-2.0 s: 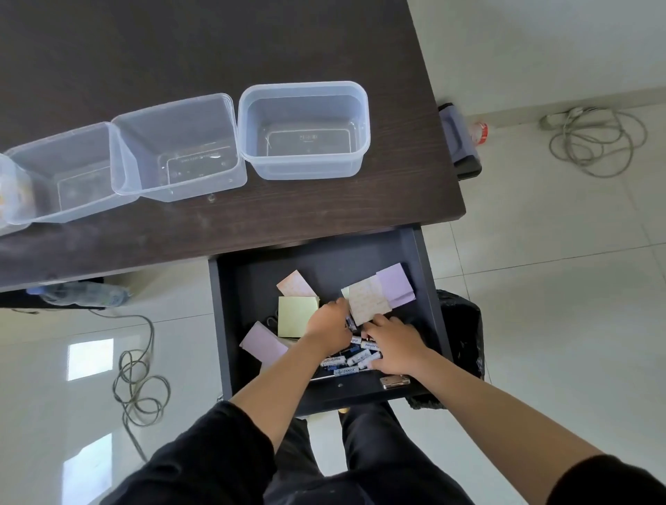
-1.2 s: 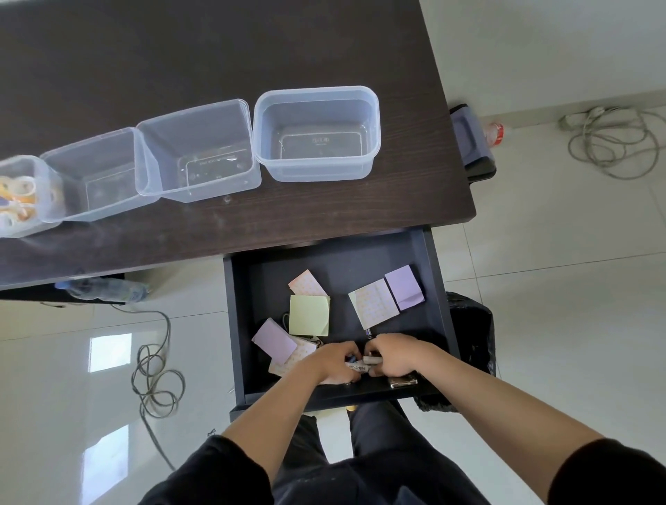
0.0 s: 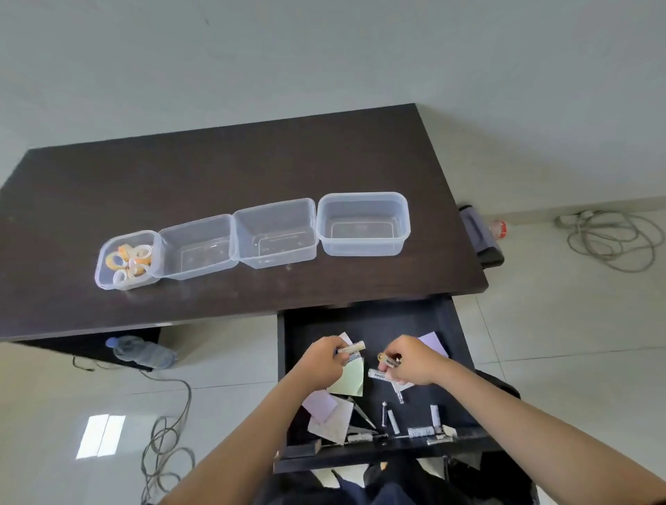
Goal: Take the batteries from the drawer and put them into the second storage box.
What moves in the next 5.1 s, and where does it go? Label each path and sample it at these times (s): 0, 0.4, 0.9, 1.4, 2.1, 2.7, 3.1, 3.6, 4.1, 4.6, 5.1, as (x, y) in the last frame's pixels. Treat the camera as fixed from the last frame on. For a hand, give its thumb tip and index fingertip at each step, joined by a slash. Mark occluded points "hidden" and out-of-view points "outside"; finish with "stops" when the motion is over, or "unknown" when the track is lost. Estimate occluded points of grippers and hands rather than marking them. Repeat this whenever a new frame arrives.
handful of batteries: (350, 350) (218, 269) (193, 239) (198, 252) (189, 249) stops
handful of batteries: (385, 368) (255, 288) (206, 249) stops
handful of batteries: hidden hidden hidden hidden hidden hidden (366, 430) (366, 430) (376, 424) (384, 421) (380, 433)
handful of batteries: hidden hidden hidden hidden (418, 431) (418, 431) (418, 431) (418, 431) (413, 429) (400, 424) (397, 431)
green sticky note pad: (349, 377) (349, 377) (349, 377) (349, 377) (349, 377) (349, 377) (343, 362) (342, 347) stops
pale yellow sticky note pad: (403, 370) (403, 370) (403, 370) (403, 370) (403, 370) (403, 370) (404, 368) (395, 358) stops
yellow-green sticky note pad: (332, 421) (332, 421) (332, 421) (332, 421) (332, 421) (332, 421) (321, 402) (323, 390) stops
purple sticky note pad: (319, 404) (319, 404) (319, 404) (319, 404) (319, 404) (319, 404) (313, 395) (313, 384) stops
left hand: (344, 354)/(346, 356) (211, 270)/(214, 279) (194, 240)/(171, 249) (178, 238)/(196, 231) (299, 345)/(309, 340) (368, 426)/(369, 424) (349, 413)/(356, 403) (351, 406)/(361, 405) (377, 433)/(379, 410) (390, 432)/(388, 415) (381, 438)/(384, 432)
right hand: (397, 370)/(387, 375) (247, 295)/(246, 292) (204, 253)/(204, 254) (207, 251)/(200, 241) (327, 338)/(322, 335) (434, 414)/(425, 402) (428, 409)/(415, 388) (416, 417)/(386, 397) (424, 420)/(416, 413) (401, 431)/(401, 431) (394, 436)/(394, 433)

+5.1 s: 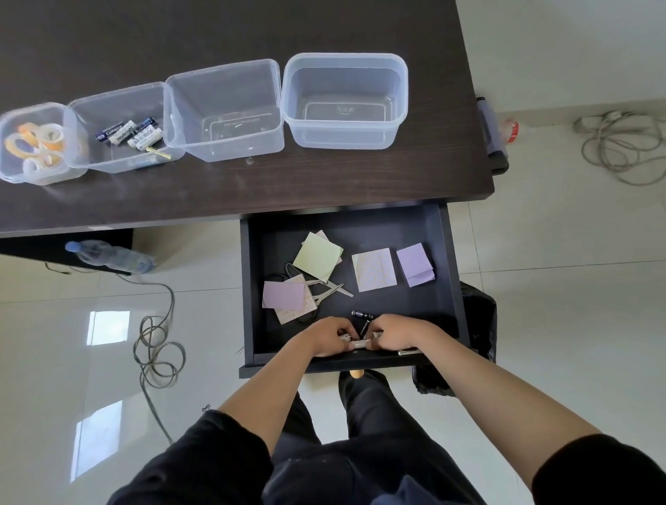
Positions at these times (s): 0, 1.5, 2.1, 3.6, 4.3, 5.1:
handful of batteries: (352, 342) (125, 166) (105, 129) (123, 145) hidden hidden
handful of batteries: (369, 339) (167, 175) (128, 126) (147, 141) hidden hidden
few dark batteries: hidden (303, 328) hidden (365, 325) (365, 338) (346, 339)
left hand: (352, 345)/(356, 339) (131, 172)/(138, 154) (107, 144)/(118, 141) (362, 328)/(367, 308) (367, 341)/(367, 337) (345, 348)/(351, 340)
right hand: (366, 345)/(367, 341) (169, 181)/(164, 172) (127, 126)/(129, 120) (407, 331)/(401, 325) (390, 342)/(389, 342) (382, 343)/(361, 331)

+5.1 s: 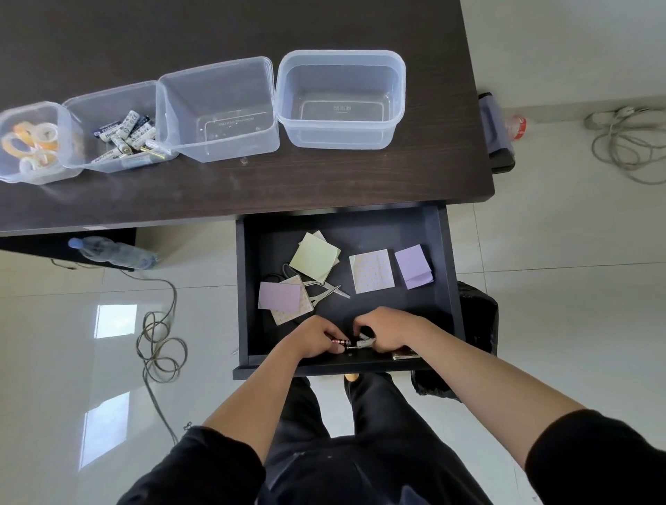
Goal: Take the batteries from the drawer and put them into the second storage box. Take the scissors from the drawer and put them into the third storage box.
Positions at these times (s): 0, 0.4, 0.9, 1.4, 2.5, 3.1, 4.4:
few dark batteries: (341, 342) (332, 341) (307, 316) (156, 193) (113, 143) (113, 143) hidden
few white batteries: (365, 342) (360, 341) (359, 312) (207, 194) (138, 140) (138, 140) hidden
left hand: (340, 350)/(347, 342) (332, 349)/(340, 344) (314, 322)/(321, 312) (167, 198)/(172, 184) (103, 141)/(114, 128) (289, 276)/(290, 259) (291, 303)/(301, 269)
right hand: (378, 346)/(357, 333) (369, 346)/(362, 333) (364, 322)/(362, 315) (210, 205)/(207, 196) (139, 129)/(133, 124) (347, 267)/(335, 269) (348, 325)/(336, 308)

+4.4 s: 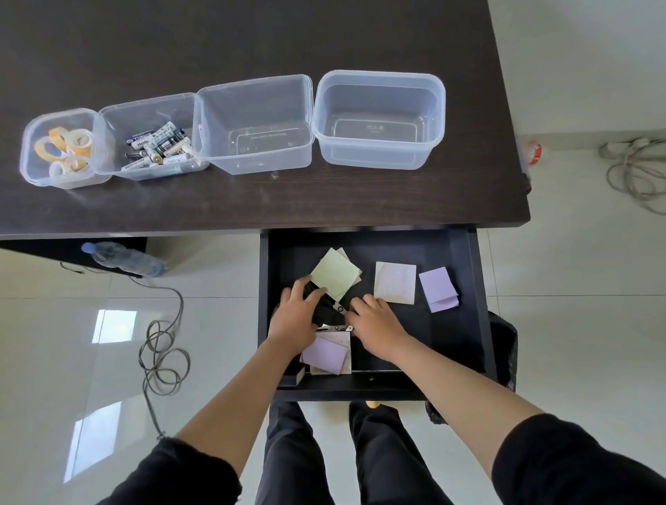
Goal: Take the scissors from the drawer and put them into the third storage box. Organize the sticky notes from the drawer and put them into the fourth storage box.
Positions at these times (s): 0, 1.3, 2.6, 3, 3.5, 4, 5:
black-handled scissors: (327, 303) (327, 312) (261, 258) (219, 126) (258, 129) (258, 138) (258, 138)
black-handled scissors: (335, 327) (339, 328) (332, 239) (296, 140) (288, 104) (252, 131) (263, 146)
left hand: (311, 321)/(322, 286) (315, 323)/(324, 295) (240, 279)/(245, 263) (190, 137)/(188, 111) (219, 117)/(239, 109) (235, 148)/(232, 79) (298, 220)/(301, 196)
right hand: (368, 347)/(356, 329) (363, 332)/(362, 321) (347, 213)/(344, 221) (312, 104)/(309, 113) (300, 74)/(298, 74) (250, 88)/(247, 96) (331, 187)/(330, 185)

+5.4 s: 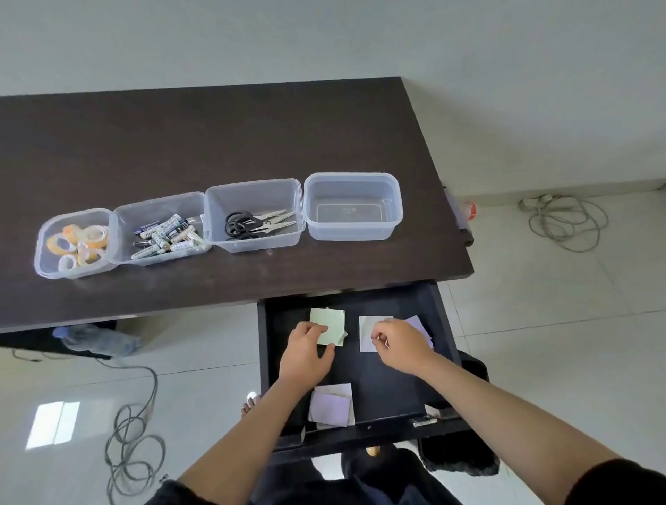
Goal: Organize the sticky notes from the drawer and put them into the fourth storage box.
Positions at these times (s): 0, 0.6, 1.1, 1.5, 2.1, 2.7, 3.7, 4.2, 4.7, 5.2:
green sticky note pad: (328, 326) (328, 326) (334, 343) (348, 358) (345, 360) (348, 356) (335, 360) (330, 362) (310, 370) (292, 381)
pale yellow sticky note pad: (374, 332) (375, 329) (380, 339) (367, 334) (361, 347) (345, 348) (333, 355) (329, 356) (309, 365) (291, 376)
left hand: (332, 343)/(325, 324) (322, 339)/(313, 320) (329, 351)/(322, 336) (336, 371)/(334, 355) (327, 363)/(339, 347) (333, 350)/(328, 346) (329, 364)/(321, 349) (328, 370)/(318, 346) (312, 380)/(297, 356) (291, 393)/(278, 367)
right hand: (379, 338)/(375, 340) (381, 340)/(376, 311) (383, 335)/(395, 339) (378, 339)/(379, 331) (387, 356)/(380, 356) (376, 360)/(383, 343) (352, 375)/(355, 352) (347, 381)/(350, 352) (348, 379)/(347, 366) (350, 391)/(344, 380)

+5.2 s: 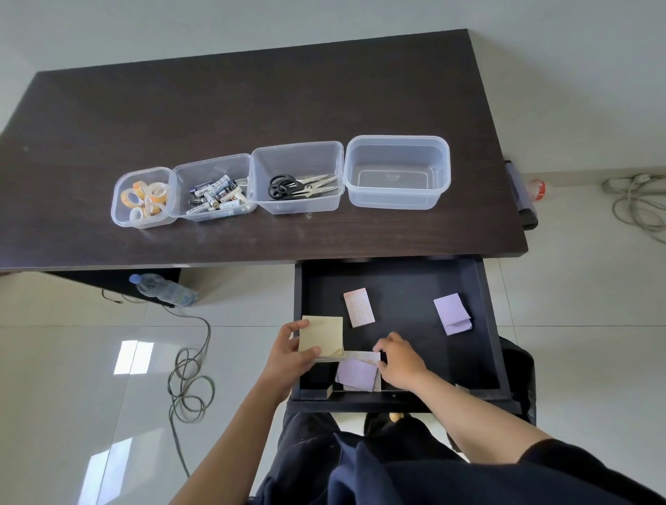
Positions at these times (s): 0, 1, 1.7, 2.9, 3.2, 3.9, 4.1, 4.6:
green sticky note pad: (322, 340) (362, 344) (367, 321) (360, 311) (358, 320) (311, 340) (304, 339) (312, 330)
pale yellow sticky note pad: (322, 336) (361, 339) (367, 317) (360, 308) (358, 317) (311, 337) (304, 336) (312, 327)
yellow-green sticky note pad: (362, 370) (363, 315) (369, 310) (361, 303) (357, 313) (310, 333) (303, 332) (311, 323)
small pink sticky note pad: (359, 307) (359, 307) hidden hidden hidden (355, 303) (352, 304) (353, 286)
left hand: (320, 351)/(309, 327) (361, 351)/(351, 322) (370, 340)/(355, 305) (356, 311)/(361, 295) (354, 321)/(346, 289) (304, 339)/(295, 309) (297, 337)/(289, 307) (306, 329)/(297, 299)
right hand: (379, 360)/(374, 349) (382, 326)/(374, 314) (380, 321)/(391, 318) (374, 314)/(383, 305) (370, 323)/(379, 314) (347, 320)/(361, 304) (348, 323)/(361, 304) (370, 295)/(369, 297)

